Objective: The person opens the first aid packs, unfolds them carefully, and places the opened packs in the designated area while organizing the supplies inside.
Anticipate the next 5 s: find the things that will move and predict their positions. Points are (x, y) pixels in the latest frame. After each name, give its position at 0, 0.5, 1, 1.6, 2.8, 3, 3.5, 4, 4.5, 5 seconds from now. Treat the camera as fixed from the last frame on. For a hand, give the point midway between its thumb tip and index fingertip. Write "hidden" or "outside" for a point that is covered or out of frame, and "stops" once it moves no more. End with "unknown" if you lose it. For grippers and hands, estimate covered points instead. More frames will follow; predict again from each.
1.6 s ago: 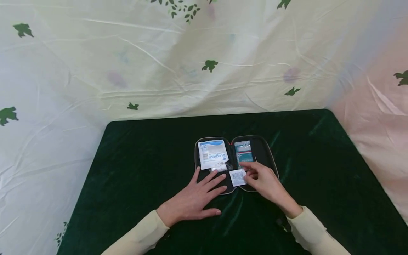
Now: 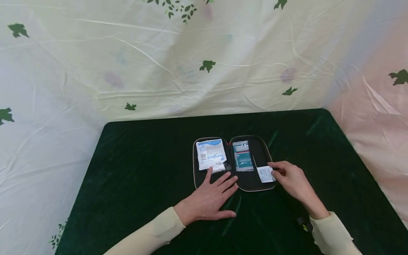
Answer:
small white wipe packet: (266, 174) (265, 176) (257, 178) (253, 178) (247, 180) stops
right hand: (271, 167) (268, 170) (261, 173) (259, 171) (260, 169) (260, 167) (253, 160) (235, 154) (225, 152) (229, 149)

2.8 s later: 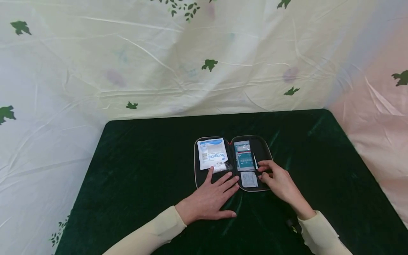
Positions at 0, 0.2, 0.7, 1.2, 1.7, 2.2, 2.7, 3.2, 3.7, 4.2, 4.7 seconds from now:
white and blue surgical pad packet: (212, 153) (212, 153) (212, 153) (212, 153) (212, 153) (217, 150) (235, 148) (248, 149) (250, 154) stops
right hand: (261, 169) (262, 167) (254, 160) (236, 154) (226, 151) (231, 149) (249, 148) (262, 149) (264, 153) (263, 156) (248, 154)

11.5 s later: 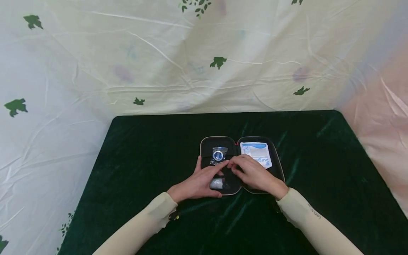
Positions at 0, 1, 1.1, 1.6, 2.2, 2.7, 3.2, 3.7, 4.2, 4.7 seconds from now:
wrapped blue tape roll: (218, 156) (218, 156) (218, 156) (218, 156) (221, 158) (225, 162) (227, 164) (227, 164) (228, 168) (229, 171)
left hand: (226, 178) (216, 177) (214, 174) (218, 162) (223, 162) (226, 167) (227, 168) (228, 169) (229, 172) (229, 175)
right hand: (231, 169) (230, 170) (230, 169) (233, 159) (236, 166) (236, 169) stops

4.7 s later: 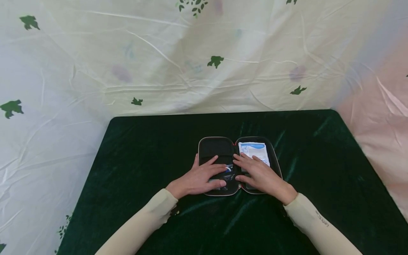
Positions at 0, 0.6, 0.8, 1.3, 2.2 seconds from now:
wrapped blue tape roll: (227, 170) (228, 179) (227, 182) stops
left hand: (227, 174) (225, 184) stops

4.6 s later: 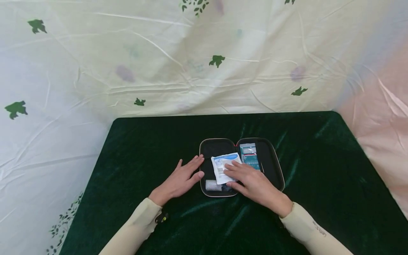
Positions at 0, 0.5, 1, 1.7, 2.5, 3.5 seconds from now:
white and blue surgical pad packet: (227, 169) (221, 172) (221, 170) (221, 168) (218, 161) hidden
left hand: (204, 165) (204, 163) (210, 156) stops
right hand: (226, 178) (219, 181) (220, 179) (221, 177) (217, 170) unknown

